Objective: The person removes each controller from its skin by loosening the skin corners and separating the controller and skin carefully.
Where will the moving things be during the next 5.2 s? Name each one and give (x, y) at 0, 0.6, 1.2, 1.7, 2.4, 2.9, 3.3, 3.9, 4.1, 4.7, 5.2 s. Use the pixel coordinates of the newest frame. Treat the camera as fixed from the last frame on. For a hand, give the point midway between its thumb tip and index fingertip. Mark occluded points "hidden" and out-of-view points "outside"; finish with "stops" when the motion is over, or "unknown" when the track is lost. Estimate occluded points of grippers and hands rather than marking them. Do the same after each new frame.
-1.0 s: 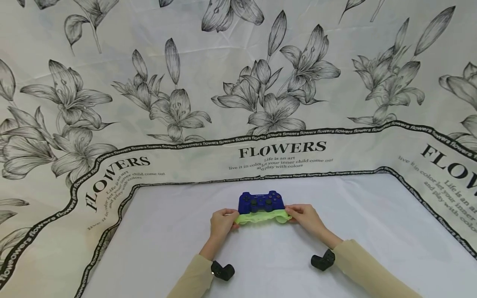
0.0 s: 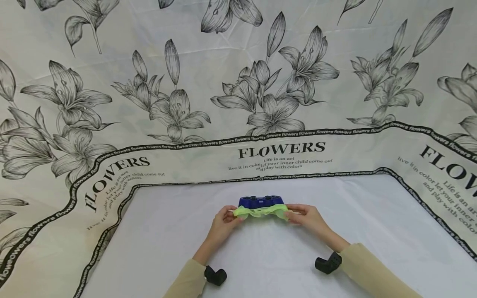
lime green silicone controller skin: (262, 212) (261, 211) (262, 211) (262, 213) (263, 215) (263, 217) (263, 219) (264, 220) (262, 221) (261, 223) (258, 225)
left hand: (248, 213) (248, 211) (250, 212) (250, 213) (250, 216) (250, 217) (250, 220) (251, 222) (250, 223) (249, 224) (245, 225)
right hand: (293, 208) (291, 210) (292, 209) (292, 213) (293, 216) (293, 218) (294, 220) (294, 221) (292, 222) (291, 223) (288, 224)

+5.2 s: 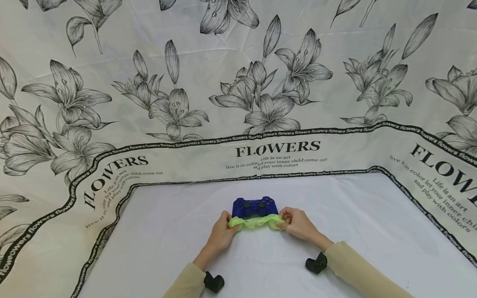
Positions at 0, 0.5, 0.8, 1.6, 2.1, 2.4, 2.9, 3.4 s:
left hand: (243, 223) (242, 224) (241, 224) (239, 224) (240, 223) (244, 223) (246, 228) (245, 232)

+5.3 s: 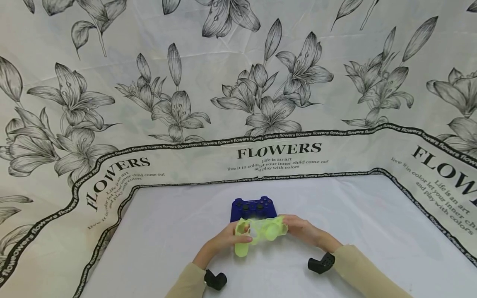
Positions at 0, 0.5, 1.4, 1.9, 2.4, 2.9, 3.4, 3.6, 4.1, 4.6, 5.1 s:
left hand: (257, 235) (257, 228) (257, 223) (253, 221) (254, 221) (257, 219) (258, 220) (259, 221) (261, 223) (256, 219) (258, 224)

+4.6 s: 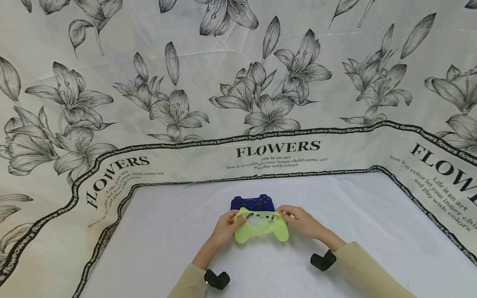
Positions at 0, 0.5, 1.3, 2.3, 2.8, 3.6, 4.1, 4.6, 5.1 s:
lime green silicone controller skin: (261, 226) (263, 232) (263, 231) (263, 229) (263, 228) (267, 227) (276, 221) (290, 218) (302, 211)
left hand: (255, 217) (257, 222) (258, 224) (253, 217) (248, 223) (250, 226) (259, 221) (272, 217) (284, 210)
right hand: (284, 214) (286, 223) (284, 220) (284, 215) (290, 220) (293, 221) (304, 215) (318, 213) (330, 206)

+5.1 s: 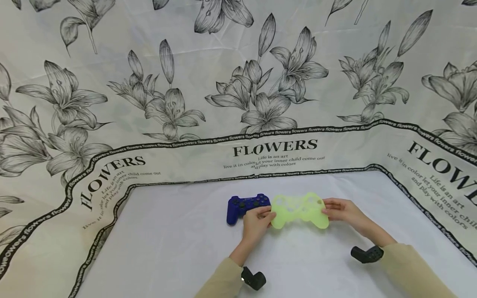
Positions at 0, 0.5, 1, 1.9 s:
lime green silicone controller skin: (299, 210) (304, 208) (307, 203) (308, 205)
left hand: (282, 209) (286, 206) (290, 201) (292, 203)
right hand: (327, 205) (331, 201) stops

